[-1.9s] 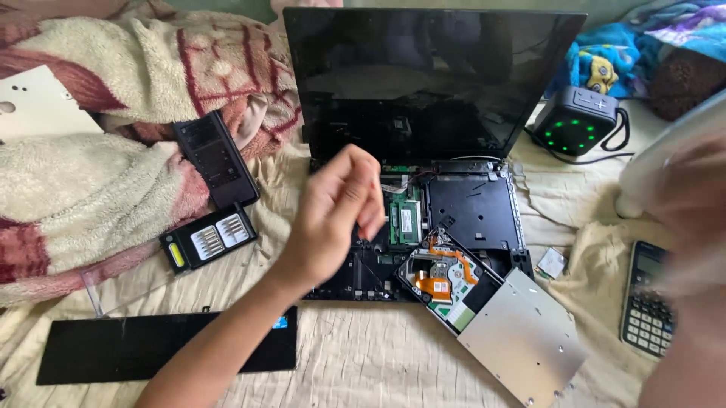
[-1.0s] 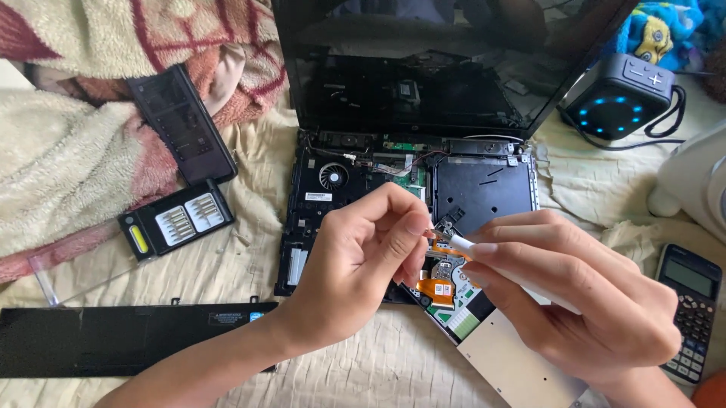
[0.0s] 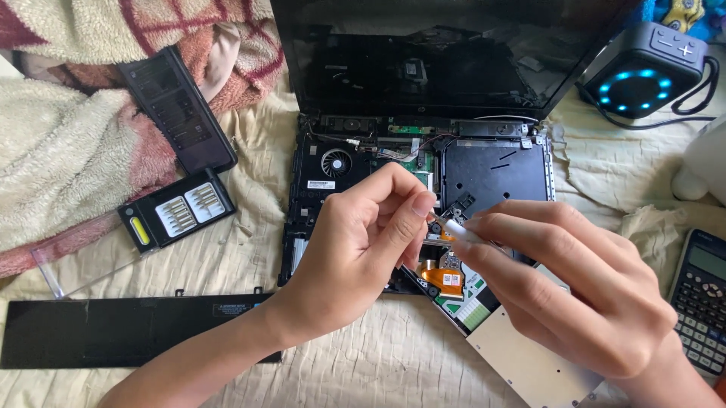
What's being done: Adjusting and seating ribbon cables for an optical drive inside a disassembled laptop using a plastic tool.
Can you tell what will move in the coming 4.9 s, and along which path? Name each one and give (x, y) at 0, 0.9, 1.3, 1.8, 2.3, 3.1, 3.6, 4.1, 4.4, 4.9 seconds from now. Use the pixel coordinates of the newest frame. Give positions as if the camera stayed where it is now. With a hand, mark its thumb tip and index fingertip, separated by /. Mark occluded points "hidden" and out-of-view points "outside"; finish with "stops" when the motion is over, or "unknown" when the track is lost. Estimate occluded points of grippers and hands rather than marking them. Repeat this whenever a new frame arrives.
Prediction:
silver precision screwdriver: (471, 237) (461, 224) (469, 225) hidden hidden hidden hidden hidden hidden hidden
optical drive with orange ribbon cables: (505, 316) (505, 316) (505, 316) (490, 313) (493, 320) (497, 316) (495, 314) (498, 314) stops
left hand: (431, 201)/(427, 225) (435, 202)/(429, 228) (430, 214)/(415, 196) (403, 270)/(401, 276) (419, 283)/(397, 273) (410, 271)/(395, 274) (398, 268)/(393, 274) (397, 278)/(391, 275) (392, 267)/(392, 273) (412, 274)/(396, 274)
right hand: (480, 260)/(463, 243) (466, 249)/(468, 225) (467, 246)/(474, 230) (431, 292)/(459, 302) (427, 292)/(444, 296) (414, 296)/(412, 281) (409, 302)/(412, 279) (410, 309)/(412, 294) (398, 298)/(409, 264) (408, 294)/(427, 271)

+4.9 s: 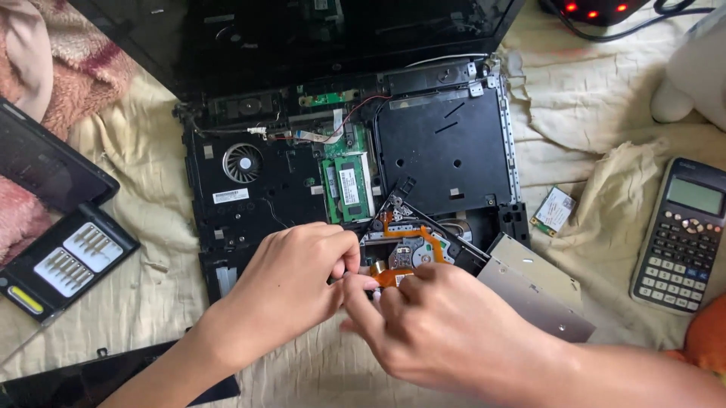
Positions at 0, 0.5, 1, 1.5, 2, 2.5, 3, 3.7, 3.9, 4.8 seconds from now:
silver precision screwdriver: hidden hidden hidden hidden hidden hidden hidden (416, 328) (409, 312) hidden
optical drive with orange ribbon cables: (471, 289) (470, 287) (454, 289) (439, 283) (440, 287) (441, 285) (443, 289) (444, 289) (446, 291) (446, 281)
left hand: (362, 275)/(343, 279) (358, 276)/(346, 278) (372, 285)/(347, 276) (374, 282)/(339, 278) (372, 283)/(344, 276) (340, 286)/(357, 265) (366, 306)/(358, 262) (374, 287)/(356, 270) (375, 286)/(351, 274) (382, 285)/(321, 279)
right hand: (349, 321)/(368, 287) (347, 313)/(366, 288) (372, 328)/(354, 293) (380, 312)/(363, 290) (386, 310)/(369, 301) (387, 313)/(385, 300) (334, 320)/(378, 307) (352, 345)/(384, 320) (425, 292)/(435, 323) (364, 302)/(384, 299)

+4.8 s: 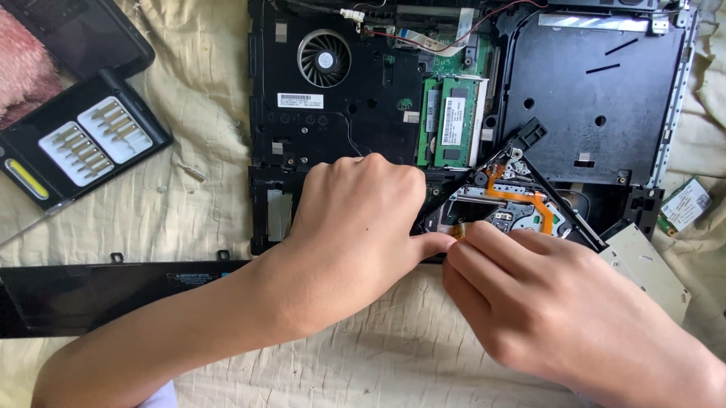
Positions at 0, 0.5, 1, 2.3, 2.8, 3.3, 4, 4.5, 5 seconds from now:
optical drive with orange ribbon cables: (550, 261) (550, 262) (552, 263) (550, 270) (552, 276) (551, 274) stops
left hand: (457, 247)/(389, 225) (449, 242)/(391, 226) (447, 239)/(393, 227) (456, 250)/(397, 229) (449, 253)/(441, 226) (450, 250)/(457, 234) (474, 248)/(471, 214) (480, 237)/(477, 203) (478, 235)/(472, 206)
right hand: (454, 266)/(476, 266) (454, 278)/(470, 278) (457, 273)/(467, 277) (725, 16)/(712, 22) unknown

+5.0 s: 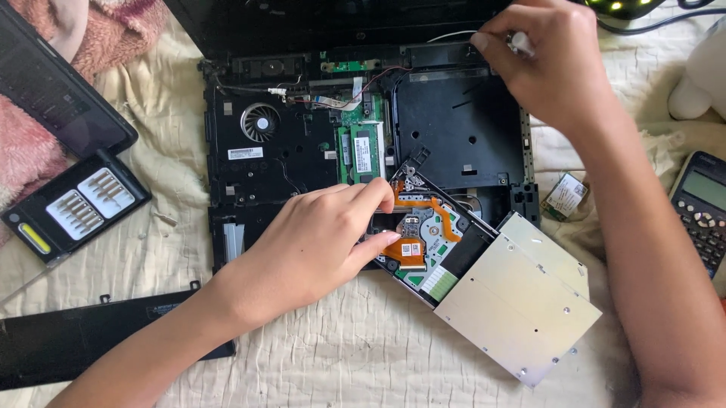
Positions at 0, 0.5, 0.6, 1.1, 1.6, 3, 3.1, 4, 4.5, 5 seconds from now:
silver precision screwdriver: (518, 44) (501, 40) (491, 50) (489, 49) (484, 88) (498, 295) (485, 290) (406, 210) (479, 235) (401, 272)
optical drive with orange ribbon cables: (474, 270) (474, 270) (474, 270) (474, 270) (474, 270) (474, 270) (474, 270) (474, 270) (474, 270) (459, 263)
left hand: (391, 240)/(381, 217) (390, 239)/(384, 213) (390, 239)/(382, 214) (390, 240)/(382, 213) (364, 168)/(355, 144) (319, 182)/(342, 207) (330, 180)/(356, 210) (360, 185)/(375, 192) (335, 147)/(357, 155) (376, 258)/(365, 199)
right hand: (476, 35)/(481, 40) (481, 40)/(481, 41) (491, 46)/(480, 45) (486, 39)/(485, 41) (418, 92)/(436, 112) (548, 384)/(460, 255) (502, 370)/(435, 241) (401, 294)/(413, 212) (415, 285)/(421, 238) (377, 273)/(412, 274)

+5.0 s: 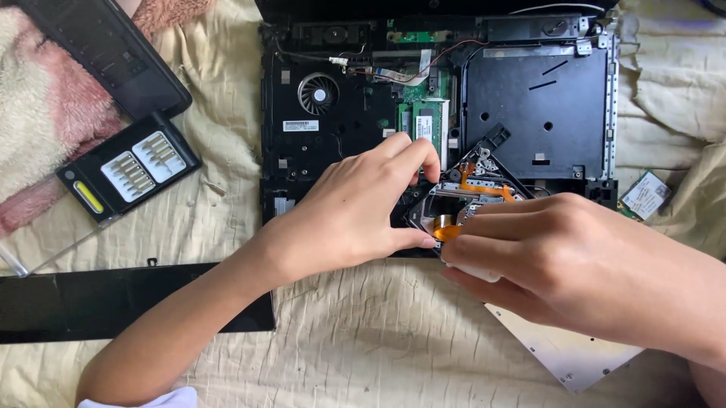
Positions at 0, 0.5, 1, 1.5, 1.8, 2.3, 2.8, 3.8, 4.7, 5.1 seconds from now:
silver precision screwdriver: (476, 270) (476, 255) (468, 251) (449, 247) hidden hidden hidden hidden (442, 256) (443, 256)
left hand: (435, 251)/(428, 186) (433, 241)/(428, 182) (433, 240)/(429, 182) (434, 234)/(428, 183) (394, 217)/(424, 183) (441, 239)/(427, 183) (435, 241)/(426, 181) (428, 238)/(426, 184) (436, 243)/(428, 182) (439, 235)/(429, 181)
right hand: (449, 268)/(489, 273) (448, 258)/(486, 260) (445, 256)/(467, 252) (456, 254)/(468, 253) (409, 263)/(406, 214) (424, 271)/(444, 244) (453, 275)/(442, 249) (444, 246)/(450, 251) (441, 267)/(446, 255) (462, 268)/(426, 252)

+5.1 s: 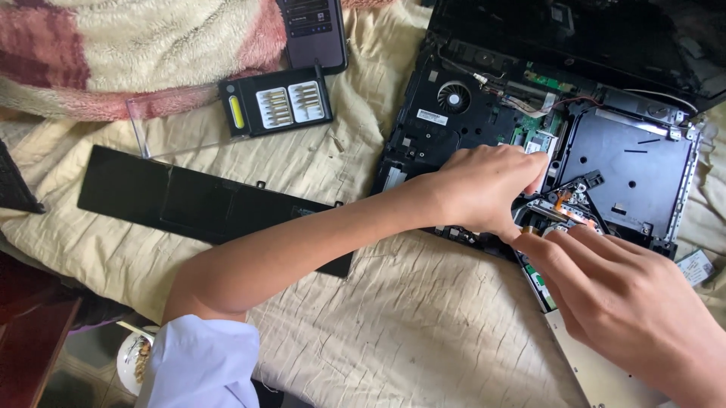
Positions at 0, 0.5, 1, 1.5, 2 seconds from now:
optical drive with orange ribbon cables: (584, 289) (587, 288) (590, 288) (590, 289) (601, 289)
left hand: (519, 242)/(525, 194) (520, 250)/(523, 192) (518, 261)/(526, 186) (519, 257)/(515, 193) (527, 264)/(517, 198)
right hand: (548, 267)/(523, 244) (530, 246)/(575, 269) (541, 258)/(542, 228) (548, 260)/(532, 227) (555, 257)/(548, 212)

